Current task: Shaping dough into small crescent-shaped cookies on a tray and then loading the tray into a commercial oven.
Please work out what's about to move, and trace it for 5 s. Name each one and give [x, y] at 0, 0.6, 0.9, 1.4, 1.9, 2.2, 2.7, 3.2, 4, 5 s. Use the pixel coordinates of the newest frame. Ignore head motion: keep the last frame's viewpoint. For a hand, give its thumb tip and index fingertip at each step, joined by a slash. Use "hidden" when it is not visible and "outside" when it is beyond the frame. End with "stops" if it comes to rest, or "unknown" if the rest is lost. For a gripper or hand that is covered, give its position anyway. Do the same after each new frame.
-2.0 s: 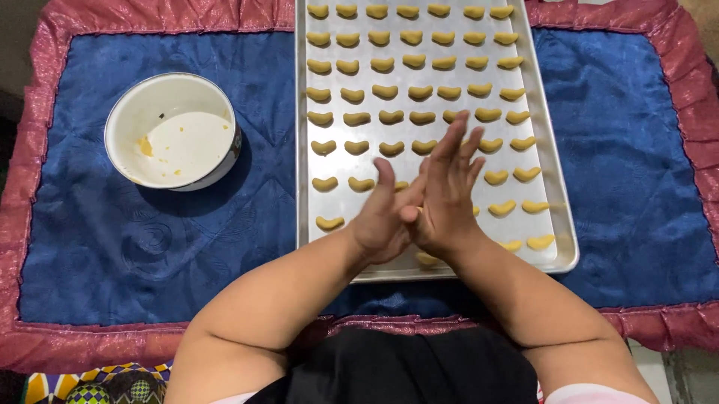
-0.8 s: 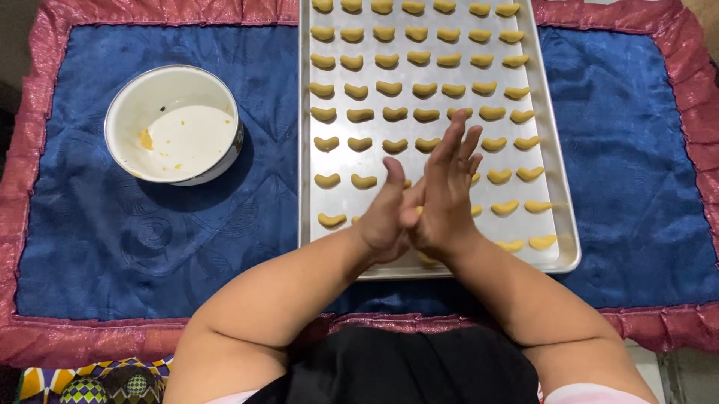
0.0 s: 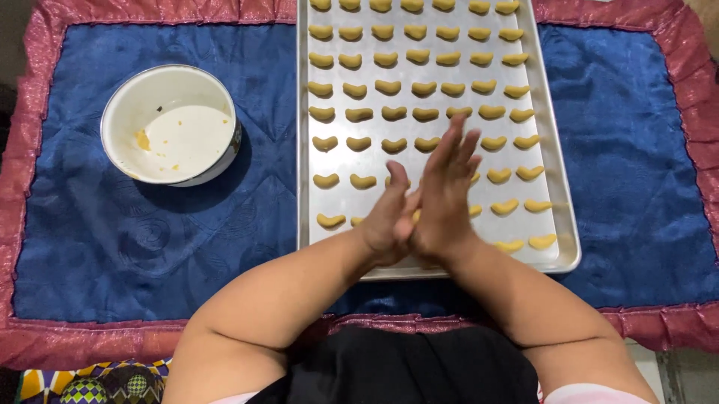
left hand: [385, 162]/[452, 171] [365, 150]/[439, 159] [374, 155]/[449, 149] [362, 146]/[443, 146] [366, 153]/[450, 140] [352, 141]/[447, 131] [371, 163]/[441, 153] [383, 152]/[441, 146] [385, 153]/[443, 152] [368, 166]/[431, 144]
right hand: [395, 240]/[453, 133] [380, 272]/[417, 174] [370, 294]/[410, 180] [381, 271]/[421, 170] [411, 222]/[453, 127] [390, 256]/[433, 149] [411, 222]/[459, 122] [374, 287]/[421, 168] [373, 297]/[417, 169] [421, 218]/[460, 120]

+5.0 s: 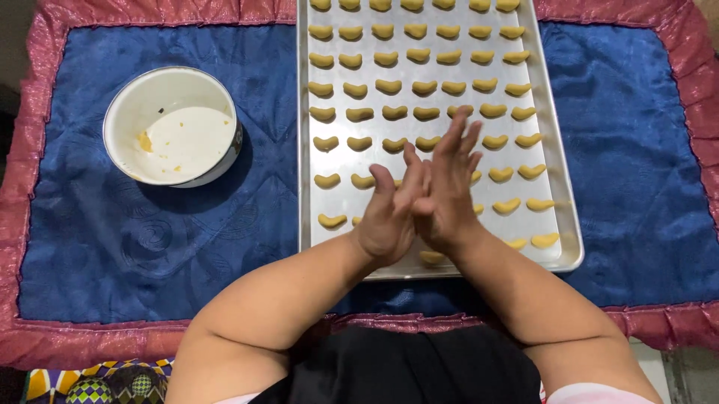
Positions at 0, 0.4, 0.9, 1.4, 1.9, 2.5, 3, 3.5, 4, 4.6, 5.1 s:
small yellow piece of cookie dough: hidden hidden hidden hidden hidden [401, 222] [405, 216] [407, 210] [409, 204] [410, 214] [403, 234]
left hand: [366, 164]/[430, 141] [366, 159]/[447, 147] [382, 156]/[456, 135] [363, 168]/[424, 144] [368, 157]/[445, 129] [370, 160]/[430, 136] [371, 158]/[441, 131] [357, 161]/[426, 145] [348, 148]/[436, 150] [416, 172]/[395, 136] [446, 176]/[422, 154]
right hand: [420, 215]/[458, 117] [417, 216]/[463, 120] [389, 280]/[439, 151] [380, 303]/[412, 188] [409, 225]/[455, 125] [388, 266]/[423, 154] [393, 248]/[433, 145] [419, 205]/[467, 117] [457, 208]/[451, 113] [414, 212]/[405, 205] [415, 214]/[423, 227]

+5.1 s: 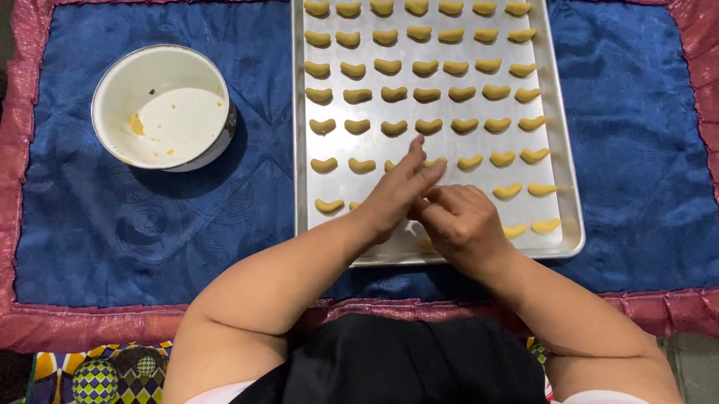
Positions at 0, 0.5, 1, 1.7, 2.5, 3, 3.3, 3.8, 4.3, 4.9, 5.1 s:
metal baking tray of crescent cookies: [428, 95] [428, 95] [428, 95] [428, 95] [424, 87] [427, 82] [423, 81] [421, 78] [420, 80] [413, 42] [414, 45]
small yellow piece of cookie dough: [401, 218] [394, 234] [392, 239] stops
left hand: [445, 158]/[421, 136] [383, 227]/[376, 205] [360, 250]/[359, 237] [344, 249]/[347, 235] [296, 154]/[292, 165] [298, 150]/[292, 161] [295, 152]/[292, 156] [297, 147]/[290, 152] [304, 151]/[296, 155] [310, 152]/[300, 167] [307, 154]/[300, 168]
right hand: [413, 198]/[421, 211] [402, 238]/[400, 232] [402, 246]/[397, 232] [404, 250]/[392, 231] [553, 133]/[563, 150] [553, 135]/[560, 143] [559, 130]/[567, 141] [556, 123]/[560, 130] [549, 126]/[560, 152] [560, 120]/[564, 140] [559, 122]/[564, 148]

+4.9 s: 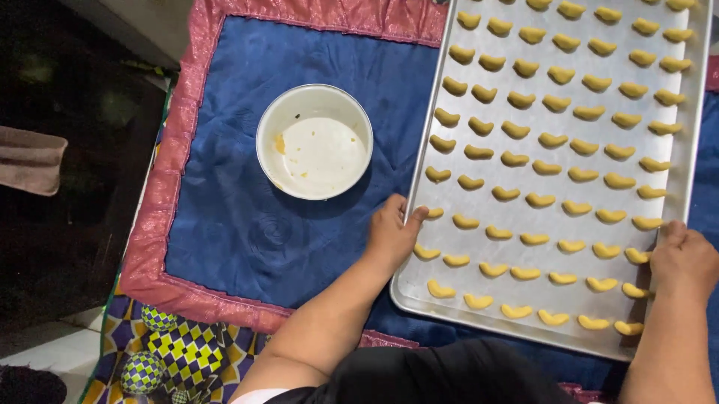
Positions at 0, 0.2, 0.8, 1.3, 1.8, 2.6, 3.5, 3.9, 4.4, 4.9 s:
metal baking tray of crescent cookies: [553, 126] [553, 129] [555, 135] [556, 134] [556, 131] [439, 102] [333, 119] [333, 122] [333, 118] [336, 113]
left hand: [424, 209]/[409, 216] [421, 209]/[409, 217] [415, 211]/[406, 215] [414, 211]/[409, 203] [414, 208]/[406, 207] [286, 209]/[278, 203] [223, 215]/[218, 220] [228, 213]/[224, 216] stops
right hand: [678, 221]/[673, 238] [676, 223]/[670, 246] [679, 229]/[672, 248] [676, 226]/[670, 246] [678, 221]/[667, 239] [599, 180]/[597, 193] [481, 161]/[485, 179] [479, 157]/[483, 172] [481, 151]/[486, 165] [483, 153]/[488, 167]

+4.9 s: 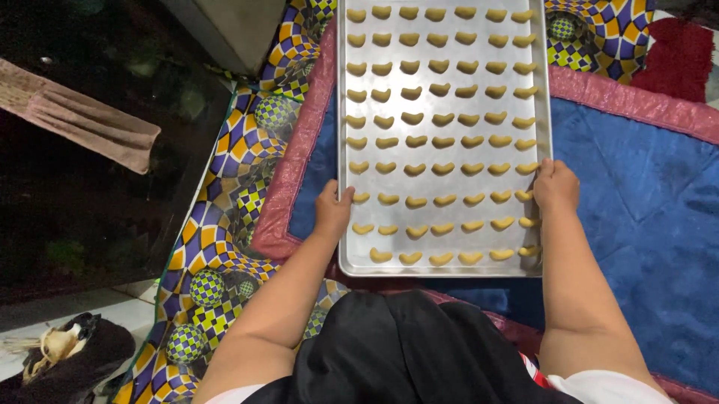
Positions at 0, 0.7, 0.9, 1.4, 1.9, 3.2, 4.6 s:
metal baking tray of crescent cookies: [442, 120] [437, 107] [440, 106] [414, 97] [351, 65] [330, 67] [311, 61]
left hand: [349, 188]/[344, 192] [352, 189]/[347, 195] [353, 189]/[350, 194] [309, 159]/[304, 163] [229, 137]/[231, 137] [202, 142]/[199, 148] [191, 132]/[187, 136]
right hand: [547, 159]/[547, 171] [546, 152]/[546, 164] [552, 150]/[549, 164] [530, 156]/[528, 178] [479, 132]/[484, 150] [459, 141]/[467, 142] [440, 131]/[444, 135]

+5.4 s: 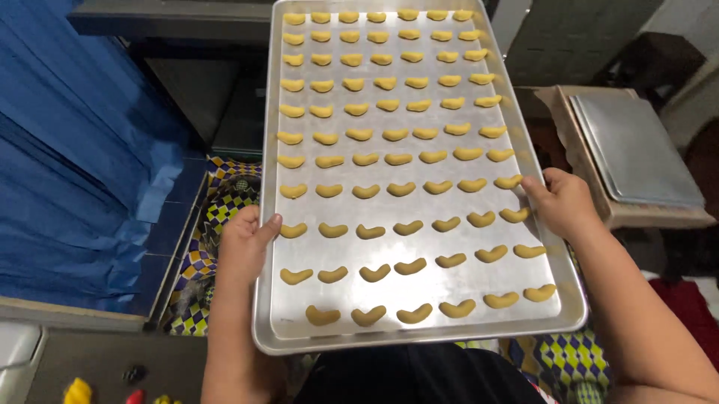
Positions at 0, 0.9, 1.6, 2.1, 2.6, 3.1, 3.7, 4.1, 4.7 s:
metal baking tray of crescent cookies: [393, 144] [473, 252] [562, 332] [561, 327] [507, 147] [479, 105] [528, 108] stops
left hand: [280, 218]/[280, 215] [320, 281]/[314, 286] [380, 385]/[368, 366] outside [382, 224]/[388, 228] [387, 154]/[388, 160] outside [379, 315]/[378, 321] [376, 316]/[372, 299]
right hand: [525, 179]/[547, 200] [586, 247]/[591, 254] [585, 381]/[586, 373] outside [563, 243]/[557, 242] [533, 167]/[531, 170] outside [504, 322]/[499, 319] [488, 306]/[480, 294]

